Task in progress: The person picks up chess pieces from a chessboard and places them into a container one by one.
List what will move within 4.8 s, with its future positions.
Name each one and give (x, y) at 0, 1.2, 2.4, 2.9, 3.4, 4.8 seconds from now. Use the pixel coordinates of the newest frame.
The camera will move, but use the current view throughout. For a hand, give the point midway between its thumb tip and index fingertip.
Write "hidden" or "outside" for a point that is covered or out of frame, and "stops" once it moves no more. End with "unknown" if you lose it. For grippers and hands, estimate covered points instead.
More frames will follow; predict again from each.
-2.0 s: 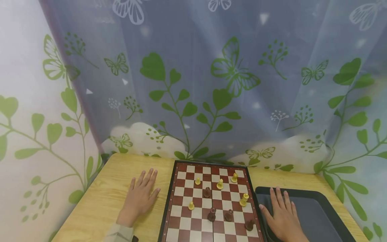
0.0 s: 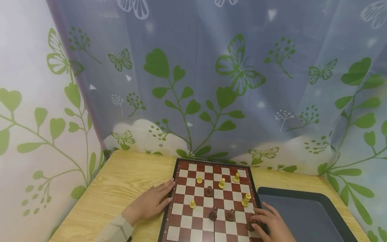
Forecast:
dark brown chess pawn: (250, 226) (253, 224) (269, 217) (275, 217) (279, 217) (289, 212)
right hand: (247, 218) (252, 216) (270, 208) (274, 207) (279, 206) (287, 202)

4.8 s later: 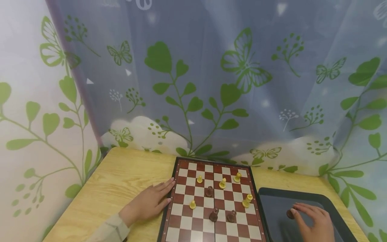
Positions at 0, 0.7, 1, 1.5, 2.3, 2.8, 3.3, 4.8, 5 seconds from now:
dark brown chess pawn: (291, 214) (295, 210) (296, 209) (295, 205) (297, 207) stops
right hand: (288, 203) (291, 200) (291, 199) (290, 197) (293, 200) (294, 202) (291, 197) (243, 196) (243, 196)

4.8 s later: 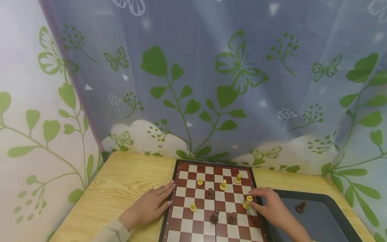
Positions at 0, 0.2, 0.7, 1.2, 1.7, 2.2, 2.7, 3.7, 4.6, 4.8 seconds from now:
tall yellow crowned chess piece: (247, 202) (247, 203) (252, 198) (272, 206) (283, 212) (293, 217) (297, 223) (303, 223) (309, 224) (310, 225)
right hand: (244, 197) (243, 198) (249, 192) (267, 199) (278, 204) (286, 210) (291, 212) (298, 214) (306, 216) (308, 216)

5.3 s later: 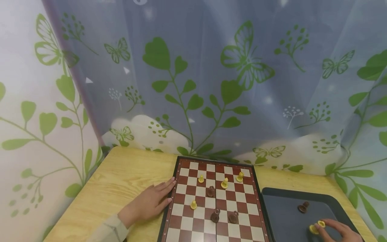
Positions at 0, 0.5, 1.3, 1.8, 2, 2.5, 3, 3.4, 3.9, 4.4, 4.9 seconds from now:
tall yellow crowned chess piece: (317, 227) (317, 237) stops
dark brown chess piece: (233, 217) (233, 217) (233, 217) (233, 217) (233, 217) (232, 217) (233, 217) (232, 217) (240, 218) (253, 215) (263, 215)
right hand: (313, 217) (306, 213) (235, 207) (231, 212) (230, 212) (231, 212) (230, 212) (230, 206) (238, 209) (252, 206) (260, 205)

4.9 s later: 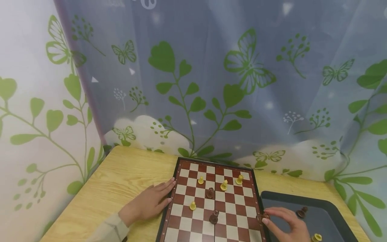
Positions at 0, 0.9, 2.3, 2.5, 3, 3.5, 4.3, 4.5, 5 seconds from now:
dark brown chess piece: (262, 218) (285, 227) (299, 228) (300, 229) (299, 232) (299, 233) (300, 229) (299, 231) (300, 236)
right hand: (259, 208) (283, 213) (296, 211) (297, 214) (298, 217) (299, 218) (300, 216) (299, 218) (298, 220)

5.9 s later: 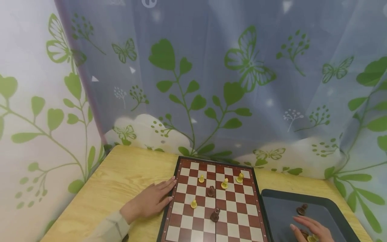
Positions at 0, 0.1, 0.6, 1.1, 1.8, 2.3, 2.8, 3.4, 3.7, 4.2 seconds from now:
right hand: (288, 213) (286, 212) (262, 201) (244, 173) (237, 172) (237, 174) (237, 174) (237, 172) (239, 169) (242, 174)

